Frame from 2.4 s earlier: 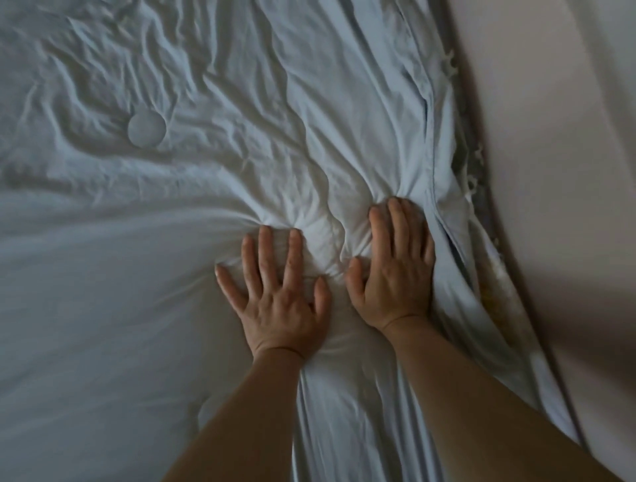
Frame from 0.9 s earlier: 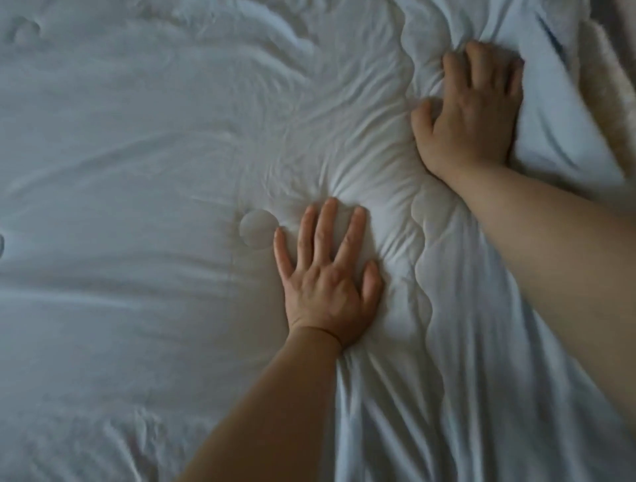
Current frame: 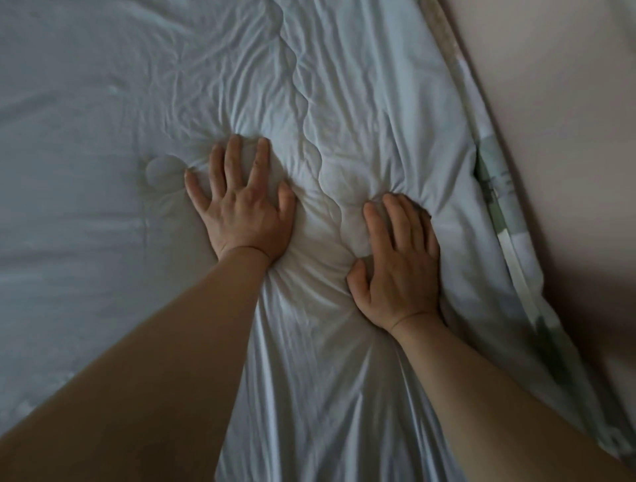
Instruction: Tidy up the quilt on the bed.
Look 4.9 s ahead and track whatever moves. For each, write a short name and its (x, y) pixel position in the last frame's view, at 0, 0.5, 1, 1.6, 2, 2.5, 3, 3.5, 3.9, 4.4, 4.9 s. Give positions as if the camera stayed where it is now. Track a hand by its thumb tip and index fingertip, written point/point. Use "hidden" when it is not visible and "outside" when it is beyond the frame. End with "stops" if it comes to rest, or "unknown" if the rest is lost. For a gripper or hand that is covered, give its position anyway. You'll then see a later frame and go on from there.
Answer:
light gray quilt: (248, 219) (177, 289) (172, 341) (198, 370) (232, 374) (225, 361) (254, 408) outside outside outside outside
left hand: (283, 184)/(261, 142) (313, 306)/(293, 249) (335, 387)/(301, 334) (329, 444)/(292, 385) (328, 437)/(291, 380) (326, 433)/(288, 376) (326, 436)/(292, 379) outside/(298, 438) outside outside outside
right hand: (361, 260)/(373, 204) (370, 270)/(383, 225) (489, 319)/(512, 303) (436, 369)/(438, 319) (391, 400)/(412, 342) (393, 400)/(411, 336) outside/(420, 433) outside/(417, 476) outside outside outside

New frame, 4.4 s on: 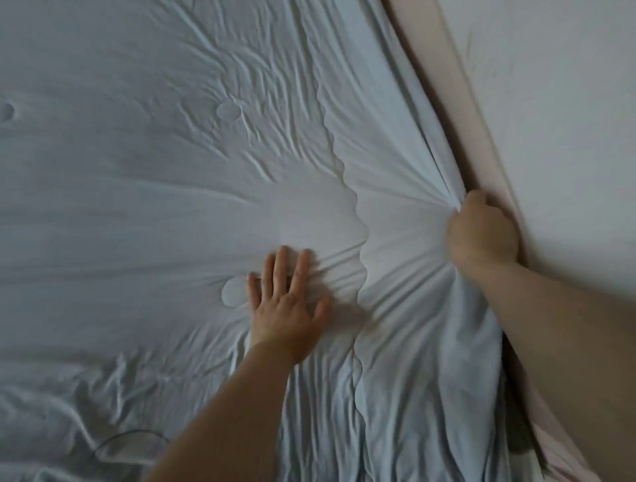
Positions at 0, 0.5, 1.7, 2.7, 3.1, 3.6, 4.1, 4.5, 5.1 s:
light gray quilt: (224, 209) (183, 277) (180, 365) (208, 419) (173, 402) outside outside outside outside
left hand: (327, 297)/(304, 248) (334, 432)/(305, 374) outside outside outside outside outside outside outside
right hand: (468, 213)/(476, 207) (440, 367)/(447, 346) outside outside outside outside outside outside outside

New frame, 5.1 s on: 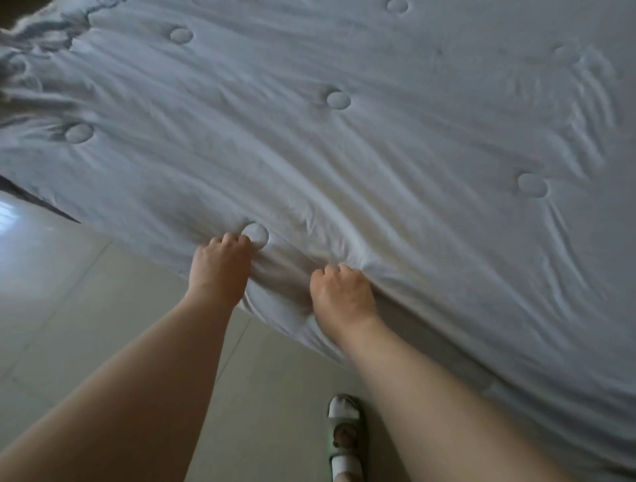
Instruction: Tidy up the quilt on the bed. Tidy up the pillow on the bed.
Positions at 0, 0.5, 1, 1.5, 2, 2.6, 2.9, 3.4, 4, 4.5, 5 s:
light gray quilt: (378, 169) (315, 103) (185, 100) (147, 68) (75, 57) (67, 70) (77, 63) (454, 36) stops
left hand: (235, 254)/(240, 247) (169, 246)/(182, 229) (72, 178)/(88, 176) (2, 164)/(20, 157) outside outside outside outside unknown
right hand: (331, 289)/(329, 295) (229, 266)/(241, 255) (150, 229)/(143, 226) (91, 189)/(98, 187) outside/(13, 138) outside/(6, 142) outside/(7, 143) outside unknown

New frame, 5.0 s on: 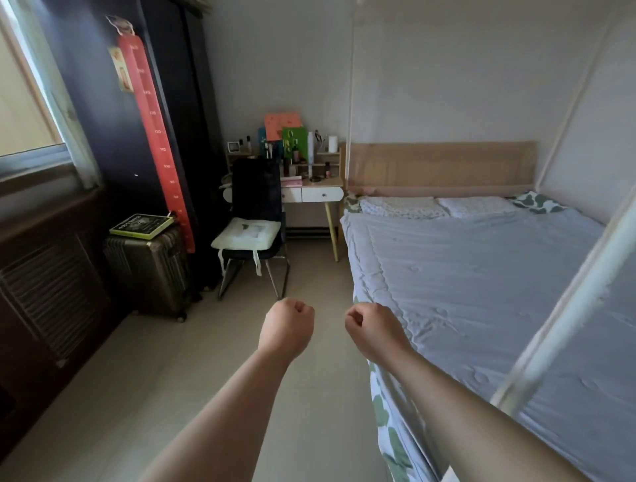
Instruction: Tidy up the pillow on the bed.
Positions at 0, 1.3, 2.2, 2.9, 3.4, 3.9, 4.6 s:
light gray quilt: (497, 298) (497, 298) (497, 298) (497, 298) (497, 298) (497, 298) (433, 231)
left hand: (301, 312)/(307, 322) (311, 200)/(308, 199) (353, 185)/(354, 189) (360, 179)/(358, 177) (376, 183)/(376, 187) (391, 203)/(393, 206) (394, 221)/(395, 224)
right hand: (354, 319)/(350, 331) (340, 216)/(339, 222) (377, 194)/(376, 198) (379, 185)/(377, 189) (391, 188)/(389, 191) (401, 205)/(400, 208) (403, 215)/(411, 222)

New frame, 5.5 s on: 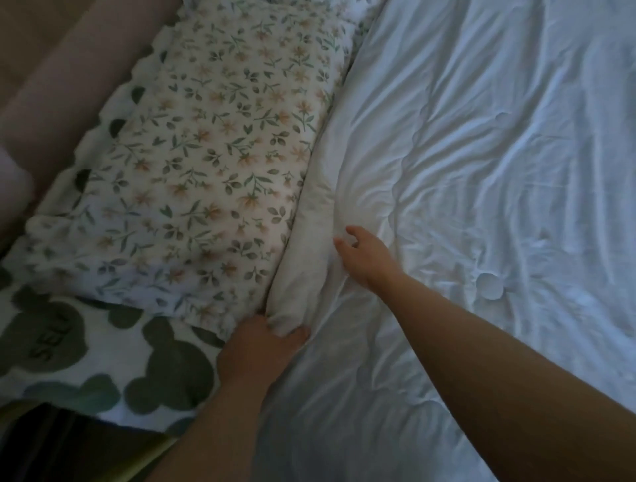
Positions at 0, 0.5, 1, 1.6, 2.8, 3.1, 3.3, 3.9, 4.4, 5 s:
light gray quilt: (477, 219) (512, 297) (508, 333) (556, 264) (509, 92) (490, 91) (488, 88) (508, 85) (535, 130) (548, 277)
left hand: (308, 321)/(274, 316) (290, 459)/(253, 423) (266, 455)/(227, 438) (290, 360)/(249, 318) (366, 64)/(355, 71) (354, 22)/(346, 30) (350, 47)/(338, 47) (353, 95)/(337, 104) (324, 195)/(311, 210) (244, 362)/(228, 376)
right hand: (334, 236)/(346, 227) (383, 401)/(394, 378) outside/(432, 464) (411, 427)/(411, 413) (417, 122)/(420, 111) (425, 94)/(423, 92) (409, 111)/(410, 100) (399, 137)/(406, 119) (407, 217)/(416, 195) (396, 455)/(408, 370)

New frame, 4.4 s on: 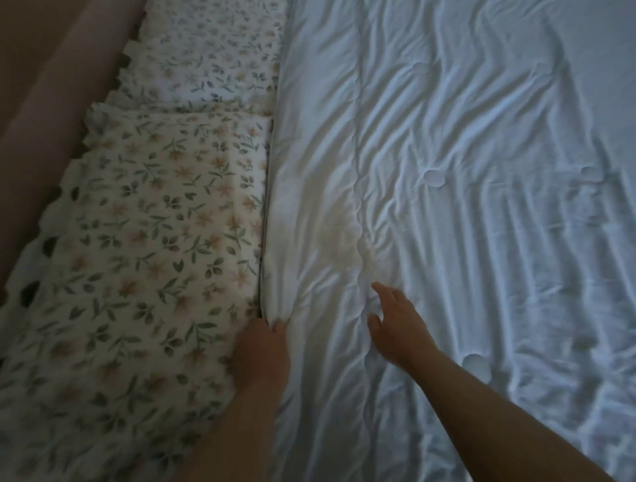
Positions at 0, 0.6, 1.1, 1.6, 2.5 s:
light gray quilt: (467, 209) (528, 376) (541, 387) (590, 415) outside
left hand: (278, 313)/(269, 331) outside outside outside outside
right hand: (370, 312)/(373, 281) outside outside outside outside

